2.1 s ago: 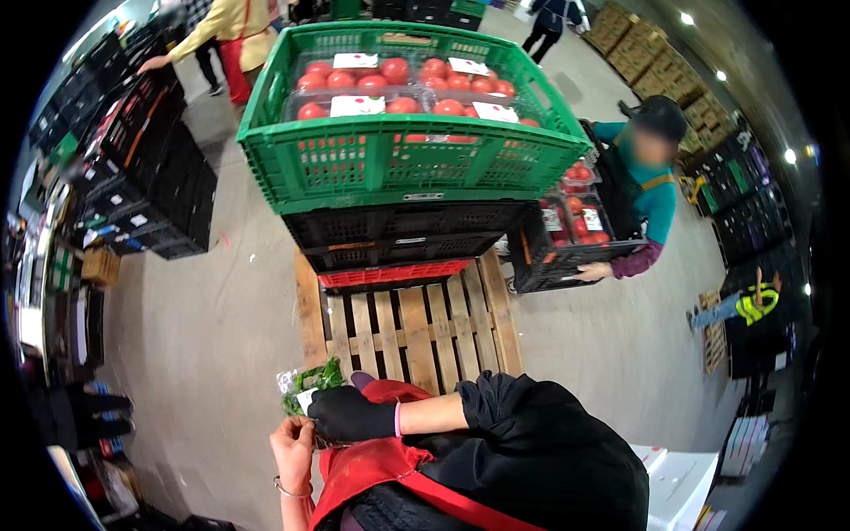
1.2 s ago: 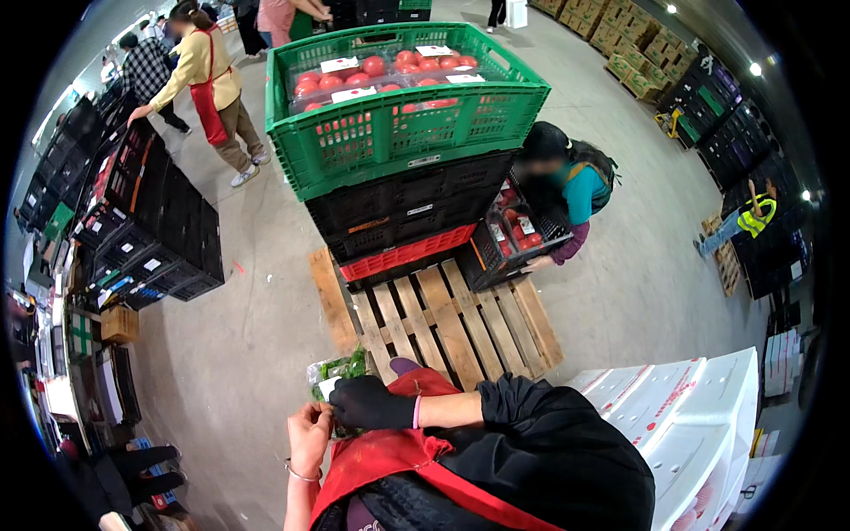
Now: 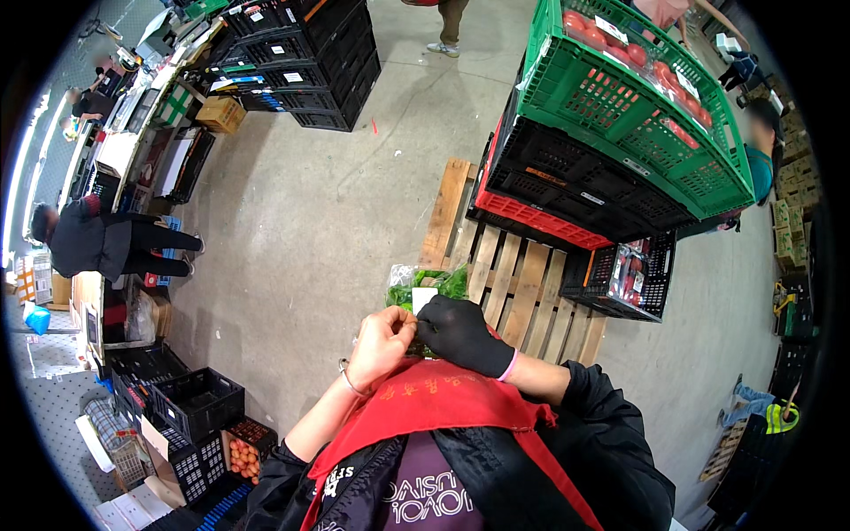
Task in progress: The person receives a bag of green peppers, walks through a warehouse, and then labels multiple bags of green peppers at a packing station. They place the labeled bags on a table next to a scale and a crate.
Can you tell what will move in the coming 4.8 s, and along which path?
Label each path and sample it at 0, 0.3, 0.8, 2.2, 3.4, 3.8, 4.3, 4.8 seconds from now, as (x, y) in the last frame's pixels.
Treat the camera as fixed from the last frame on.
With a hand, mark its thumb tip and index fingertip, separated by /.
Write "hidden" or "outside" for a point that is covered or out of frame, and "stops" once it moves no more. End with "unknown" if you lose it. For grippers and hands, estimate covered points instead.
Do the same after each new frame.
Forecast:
clear bag of green peppers: (426, 305) (425, 305) (424, 302) (399, 304) (388, 310) (383, 305) (379, 310) (377, 316)
white sticker label: (424, 299) (422, 297) (423, 294) (401, 295) (383, 303) (382, 297) (381, 302) (381, 311)
left hand: (410, 326)/(412, 326) (409, 326)/(411, 325) (409, 323)/(412, 321) (390, 325)/(393, 323) (368, 326)/(371, 324) (372, 328)/(375, 326) (372, 332)/(375, 330) (376, 342)/(376, 338)
right hand: (421, 325)/(426, 322) (420, 322)/(427, 318) (423, 317)/(427, 313) (405, 316)/(408, 313) (427, 286)/(426, 283) (385, 327)/(387, 315) (387, 323)/(392, 319) (389, 331)/(395, 327)

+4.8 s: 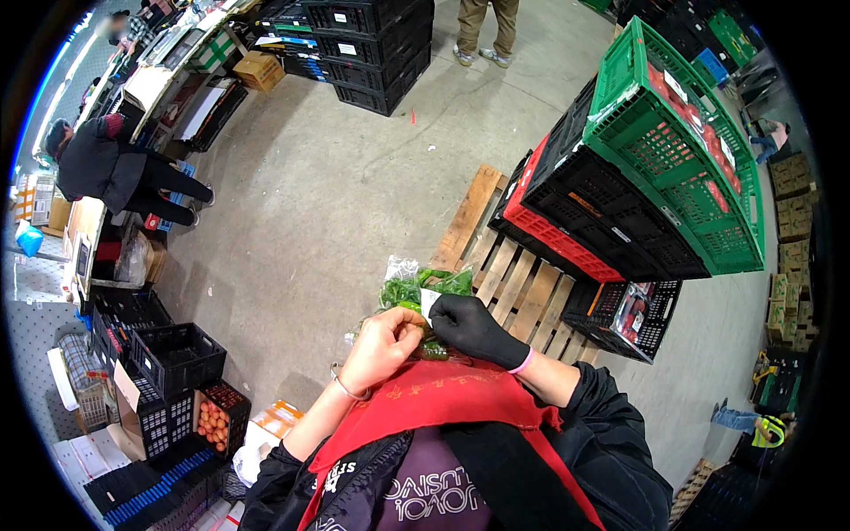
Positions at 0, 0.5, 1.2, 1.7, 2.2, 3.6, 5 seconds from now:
clear bag of green peppers: (424, 305) (428, 306) (431, 307) (420, 311) (406, 291) (226, 223) (99, 250)
white sticker label: (429, 301) (433, 303) (433, 302) (430, 307) (409, 279) (224, 217) (102, 241)
left hand: (419, 332)/(418, 327) (423, 332)/(419, 331) (424, 332)/(420, 330) (414, 334)/(411, 331) (398, 305)/(395, 305) (229, 233)/(227, 235) (97, 250)/(98, 251)
right hand: (434, 323)/(439, 320) (437, 323)/(440, 319) (435, 323)/(441, 318) (438, 316)/(443, 317) (433, 272)/(434, 268) (226, 212)/(234, 207) (100, 235)/(102, 235)

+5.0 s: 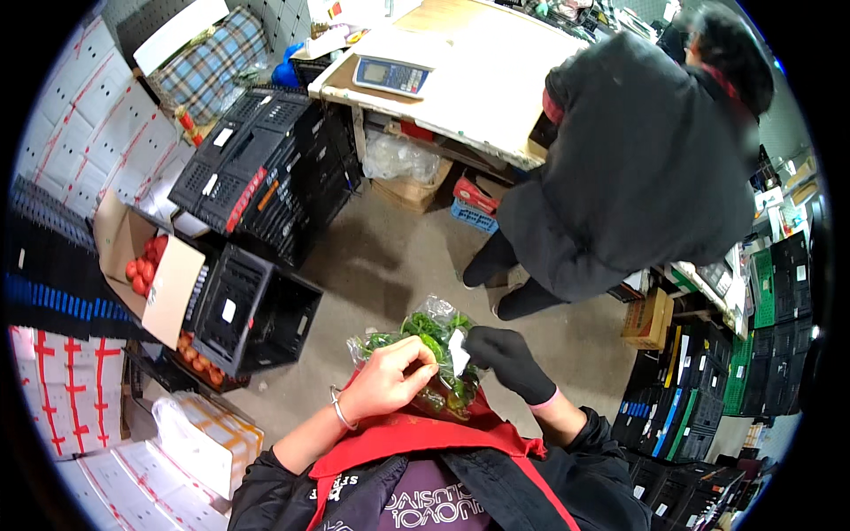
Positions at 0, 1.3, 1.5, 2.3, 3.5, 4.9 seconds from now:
clear bag of green peppers: (432, 356) (495, 90) (493, 77) (474, 110) (478, 110) (482, 121)
left hand: (433, 370)/(428, 366) (473, 95)/(479, 95) (461, 117)/(462, 123) (439, 101)/(440, 90) (481, 84)/(483, 86) (494, 107)/(499, 106)
right hand: (477, 341)/(476, 353) (509, 88)/(511, 92) (507, 81)/(510, 83) (506, 120)/(514, 127) (515, 116)/(510, 120) (495, 109)/(488, 109)

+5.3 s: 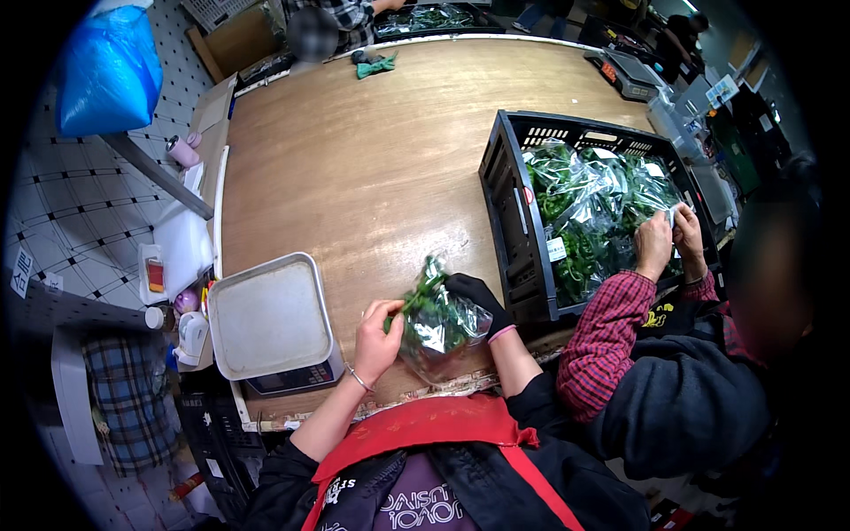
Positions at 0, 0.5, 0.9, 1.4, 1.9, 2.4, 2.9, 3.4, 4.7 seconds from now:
clear bag of green peppers: (440, 323) (427, 297) (430, 297) (426, 299) (418, 291) (419, 296) (422, 302) (429, 303) (430, 352)
left hand: (402, 320)/(403, 307) (407, 294)/(410, 276) (423, 295)/(425, 281) (436, 299)/(435, 291) (455, 306)/(454, 290) (447, 298)/(442, 298) (448, 306)/(441, 305) (396, 300)/(393, 292) (383, 310)/(405, 313)
right hand: (451, 286)/(441, 286) (457, 278)/(447, 280) (457, 269)/(450, 278) (462, 273)/(457, 283) (455, 273)/(448, 282) (453, 272)/(446, 289) (451, 276)/(446, 291) (478, 299)/(472, 312) (473, 283)/(454, 273)

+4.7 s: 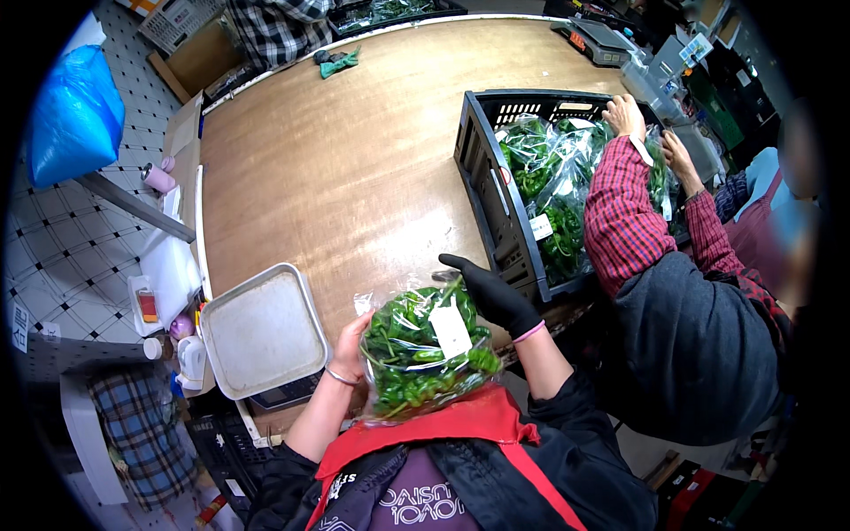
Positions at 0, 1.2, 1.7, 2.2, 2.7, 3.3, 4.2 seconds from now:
clear bag of green peppers: (425, 348) (445, 341) (422, 351) (439, 374) (435, 365) (426, 335) (431, 333)
white sticker label: (450, 331) (433, 346) (417, 341) (424, 370) (432, 364) (420, 351) (403, 346)
left hand: (371, 311)/(394, 311) (417, 357)/(415, 359) (401, 346)/(398, 347) (401, 370)/(398, 365) (412, 359)/(409, 355) (403, 351)/(399, 349) (397, 338)/(402, 348)
right hand: (459, 272)/(439, 264) (484, 308)/(481, 310) (477, 348)/(478, 352) (394, 331)/(386, 317) (400, 318)/(396, 311) (435, 293)/(435, 287) (456, 309)/(466, 297)

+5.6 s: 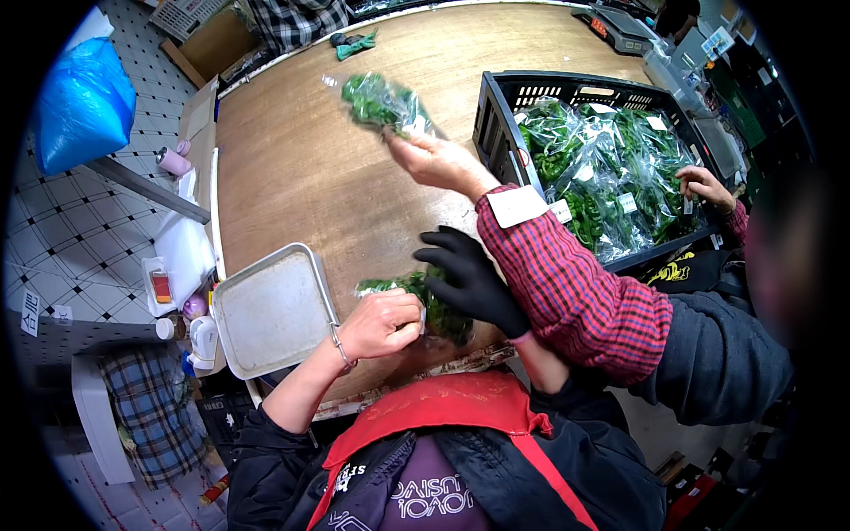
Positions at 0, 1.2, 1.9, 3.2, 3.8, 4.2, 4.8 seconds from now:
clear bag of green peppers: (428, 305) (416, 322) (414, 323) (411, 322) (415, 319) (427, 308) (431, 302)
white sticker label: (421, 319) (401, 317) (398, 318) (404, 331) (413, 305) (402, 294) (401, 301)
left hand: (416, 326)/(409, 325) (402, 310)/(402, 316) (386, 314)/(389, 314) (399, 315)/(403, 320) (409, 321)/(402, 321) (400, 301)/(401, 303) (397, 307)/(395, 313)
right hand: (431, 288)/(425, 257) (418, 316)/(421, 306) (424, 315)/(429, 309) (428, 320)/(434, 314) (435, 309)/(439, 302) (429, 295)/(437, 279) (425, 316)/(434, 315)

